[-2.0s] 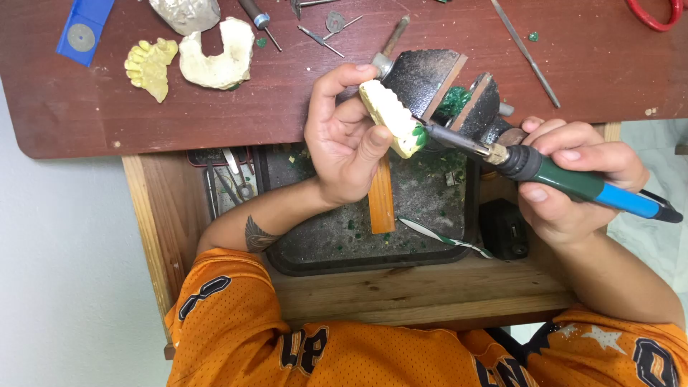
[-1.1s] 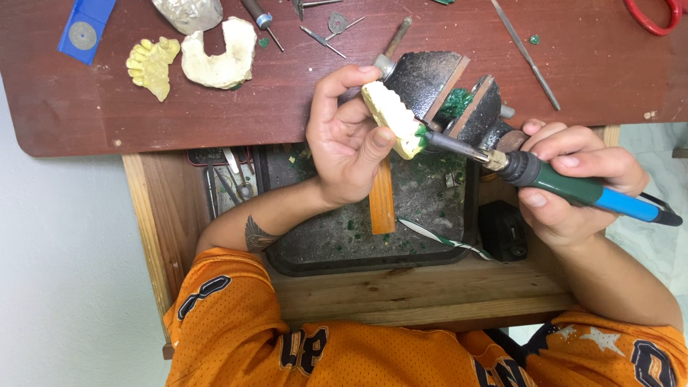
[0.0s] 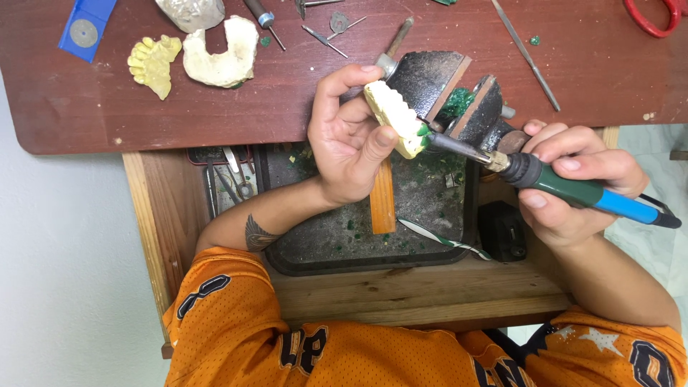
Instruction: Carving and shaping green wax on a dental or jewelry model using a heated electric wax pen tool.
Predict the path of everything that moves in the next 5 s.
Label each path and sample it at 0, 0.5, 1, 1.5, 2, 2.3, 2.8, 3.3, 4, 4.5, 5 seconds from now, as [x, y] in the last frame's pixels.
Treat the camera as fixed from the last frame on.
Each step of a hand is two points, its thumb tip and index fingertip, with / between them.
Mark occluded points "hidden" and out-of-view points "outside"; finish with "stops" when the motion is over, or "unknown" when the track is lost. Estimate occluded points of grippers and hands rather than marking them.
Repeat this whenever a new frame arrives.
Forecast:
pale yellow dental cast with green wax teeth: [396, 119] [397, 120] [392, 129] [393, 153] [402, 143] [401, 143] [397, 147] [381, 141] [386, 134] stops
green and blue electric wax pen: [550, 180] [554, 182] [584, 171] [600, 162] [592, 155] [587, 154] [584, 185] [548, 204] [540, 198] stops
left hand: [393, 130]/[367, 72] [391, 131]/[366, 73] [388, 154]/[372, 88] [397, 172]/[349, 124] [394, 169]/[354, 112] [394, 168]/[350, 123] [390, 172]/[347, 120] [377, 175]/[337, 144] [384, 169]/[343, 136] stops
right hand: [525, 195]/[568, 172] [531, 200]/[576, 173] [563, 188]/[603, 153] [592, 176]/[624, 150] [587, 169]/[618, 146] [586, 167]/[615, 146] [566, 201]/[605, 172] [525, 223]/[563, 189] [515, 213]/[558, 186] stops

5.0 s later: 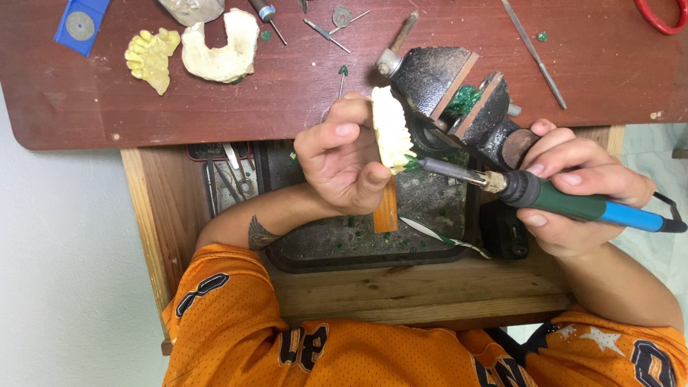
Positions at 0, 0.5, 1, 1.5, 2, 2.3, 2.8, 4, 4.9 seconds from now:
pale yellow dental cast with green wax teeth: [391, 131] [390, 132] [386, 127] [398, 157] [421, 127] [424, 130] [420, 126] stops
green and blue electric wax pen: [545, 196] [546, 196] [563, 192] [604, 161] [602, 155] [598, 154] [585, 177] [575, 175] [576, 175]
left hand: [386, 167]/[347, 131] [386, 169]/[345, 131] [395, 166]/[333, 130] [414, 180]/[365, 140] [417, 150]/[392, 82] [419, 154]/[396, 89] [414, 146]/[389, 85] [413, 142]/[382, 86] [414, 144]/[382, 88]
right hand: [520, 211]/[564, 183] [520, 211]/[563, 185] [545, 213]/[588, 179] [599, 173]/[632, 150] [598, 166]/[632, 145] [595, 165]/[629, 144] [573, 195]/[615, 166] [557, 193]/[603, 166] [561, 191]/[605, 167]

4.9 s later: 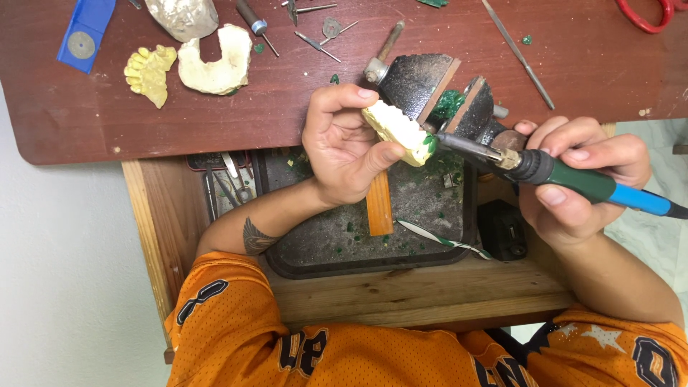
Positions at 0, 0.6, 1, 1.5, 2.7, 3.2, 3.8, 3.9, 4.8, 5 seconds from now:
pale yellow dental cast with green wax teeth: [399, 132] [399, 131] [399, 130] [398, 131] [358, 124] [374, 131] [392, 145] [396, 139] [396, 142] [388, 162]
green and blue electric wax pen: [556, 173] [554, 173] [554, 172] [555, 175] [587, 155] [586, 158] stops
left hand: [397, 149]/[364, 97] [397, 147]/[363, 96] [397, 145]/[362, 95] [397, 146]/[362, 95] [357, 143]/[314, 93] [397, 193]/[374, 201] [383, 210]/[372, 214] [391, 202]/[369, 201] [353, 226]/[353, 199] [362, 201]/[319, 211]
right hand: [542, 189]/[582, 164] [536, 191]/[580, 165] [540, 188]/[580, 163] [542, 189]/[580, 162] [584, 170]/[597, 136] [584, 173]/[596, 141] stops

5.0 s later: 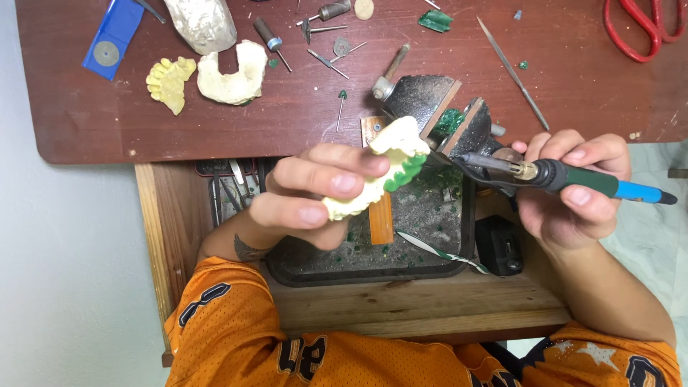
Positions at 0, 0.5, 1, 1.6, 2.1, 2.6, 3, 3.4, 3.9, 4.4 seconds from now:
pale yellow dental cast with green wax teeth: [385, 172] [368, 188] [366, 151] [361, 148] [360, 154] [362, 155] [369, 152] [367, 158] [378, 152] [384, 156]
left hand: [361, 209]/[320, 213] [324, 176]/[297, 133] [331, 122]/[334, 80] [326, 150]/[329, 111] [335, 121]/[348, 101] [339, 119]/[353, 104] [346, 130]/[357, 103] [343, 139]/[355, 113] [372, 167]/[358, 112] [390, 181]/[358, 92]

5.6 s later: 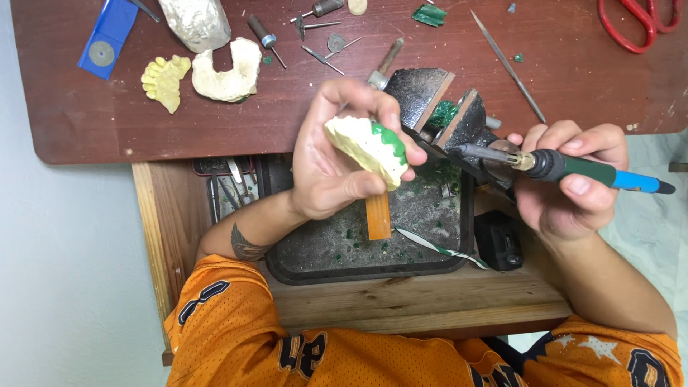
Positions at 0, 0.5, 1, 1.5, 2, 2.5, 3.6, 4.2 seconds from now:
pale yellow dental cast with green wax teeth: [369, 148] [339, 171] [331, 165] [333, 163] [381, 141] [390, 139] stops
green and blue electric wax pen: [568, 169] [567, 167] [567, 169] [562, 167] [559, 164] [557, 162] [559, 170] [537, 184]
left hand: [384, 185]/[368, 100] [353, 211]/[351, 162] [352, 197]/[347, 157] [374, 194]/[359, 153] [398, 170]/[376, 105] [389, 160]/[387, 102] stops
right hand: [569, 184]/[578, 152] [571, 182]/[576, 152] [569, 183]/[577, 153] [560, 177]/[574, 149] [556, 173]/[581, 153] [552, 172]/[578, 151] [554, 183]/[576, 156] [525, 202]/[554, 175]

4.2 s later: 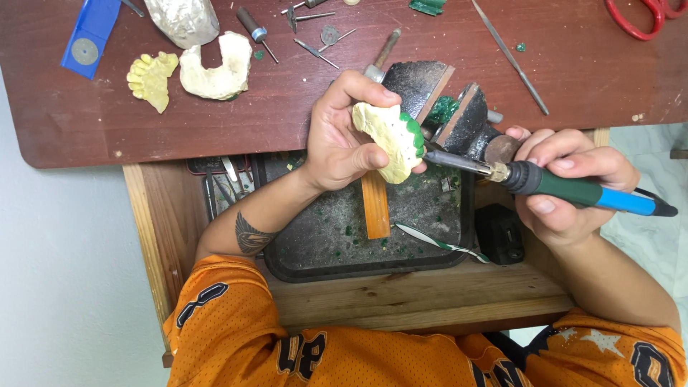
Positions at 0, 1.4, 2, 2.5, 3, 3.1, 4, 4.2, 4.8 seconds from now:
left hand: [385, 163]/[387, 103] [388, 163]/[387, 103] [386, 163]/[389, 103] [386, 162]/[388, 104] [387, 162]/[390, 102] [386, 163]/[389, 103] [386, 163]/[389, 103] [387, 165]/[389, 104] [395, 172]/[381, 112]

